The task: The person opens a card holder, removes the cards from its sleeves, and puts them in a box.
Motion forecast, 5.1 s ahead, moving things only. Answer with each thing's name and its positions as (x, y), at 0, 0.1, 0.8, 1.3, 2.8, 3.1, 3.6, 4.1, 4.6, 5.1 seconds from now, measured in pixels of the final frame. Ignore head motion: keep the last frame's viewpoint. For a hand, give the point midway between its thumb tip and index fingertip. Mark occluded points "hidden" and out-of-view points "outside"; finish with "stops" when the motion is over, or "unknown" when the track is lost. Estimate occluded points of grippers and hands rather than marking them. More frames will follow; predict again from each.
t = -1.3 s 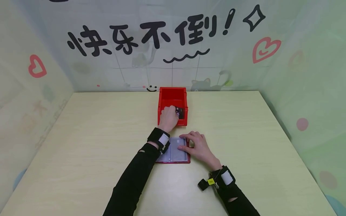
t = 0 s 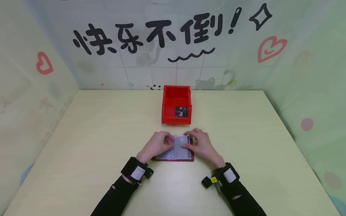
plain black card: hidden hidden (182, 149) (182, 149) (182, 149) (181, 147) (179, 147) (175, 147) (170, 146) (163, 138)
left hand: (172, 143) (172, 144) (167, 136) (161, 138) (172, 138) (172, 138) (171, 138) (170, 139) (165, 137) (160, 129)
right hand: (181, 139) (181, 139) (173, 138) (174, 137) (181, 139) stops

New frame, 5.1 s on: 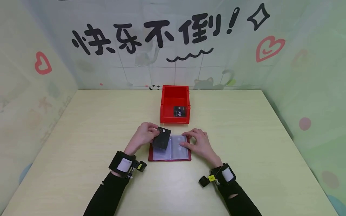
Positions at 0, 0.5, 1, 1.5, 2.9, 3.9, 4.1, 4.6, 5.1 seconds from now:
plain black card: (162, 138) (173, 120) (177, 111) (178, 108) (180, 112) stops
left hand: (158, 129) (167, 113) (170, 107) (174, 107) (178, 114) (170, 142) (169, 140) (163, 136) (159, 136)
right hand: (179, 138) (179, 139) (179, 139) (179, 139) (179, 139) (181, 137) (177, 135) (169, 139) (176, 138)

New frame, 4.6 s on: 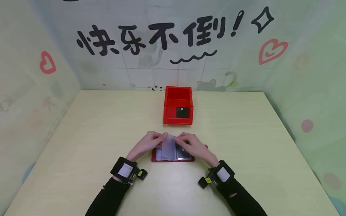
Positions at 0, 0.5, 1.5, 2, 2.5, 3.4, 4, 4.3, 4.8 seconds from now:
black VIP card: (183, 149) (183, 149) (183, 149) (184, 150) (182, 149) (174, 149) (165, 142) (167, 138) (176, 123)
left hand: (167, 137) (162, 137) (175, 143) (175, 141) (174, 141) (169, 141) (161, 135) (163, 130) (170, 119)
right hand: (172, 140) (179, 139) (184, 144) stops

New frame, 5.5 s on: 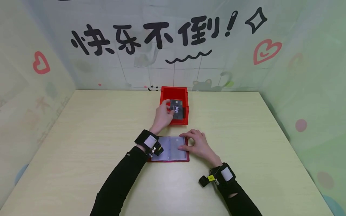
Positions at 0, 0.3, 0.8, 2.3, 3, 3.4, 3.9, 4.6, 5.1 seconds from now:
left hand: (171, 106) (172, 106) (175, 114) (178, 117) (166, 139) (162, 143) (159, 143) (156, 138) (156, 136)
right hand: (177, 141) (177, 141) (177, 141) (177, 141) (177, 141) (178, 140) (173, 138) (166, 142) (178, 141)

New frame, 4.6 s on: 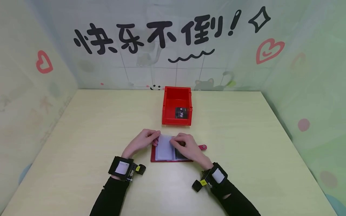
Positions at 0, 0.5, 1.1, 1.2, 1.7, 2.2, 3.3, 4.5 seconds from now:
plain black card: (182, 150) (182, 150) (182, 150) (182, 150) (182, 150) (180, 147) (174, 147) (163, 141)
left hand: (159, 137) (159, 135) (170, 141) (170, 141) (170, 141) (171, 139) (170, 141) (160, 134)
right hand: (169, 141) (181, 140) stops

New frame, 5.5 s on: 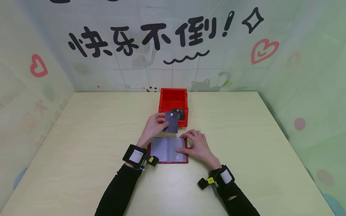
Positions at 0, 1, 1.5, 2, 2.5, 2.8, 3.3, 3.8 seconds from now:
plain black card: (171, 122) (176, 111) (178, 113) stops
left hand: (166, 118) (172, 111) (175, 119) (174, 122) (175, 116) (171, 131) (166, 144) (166, 144)

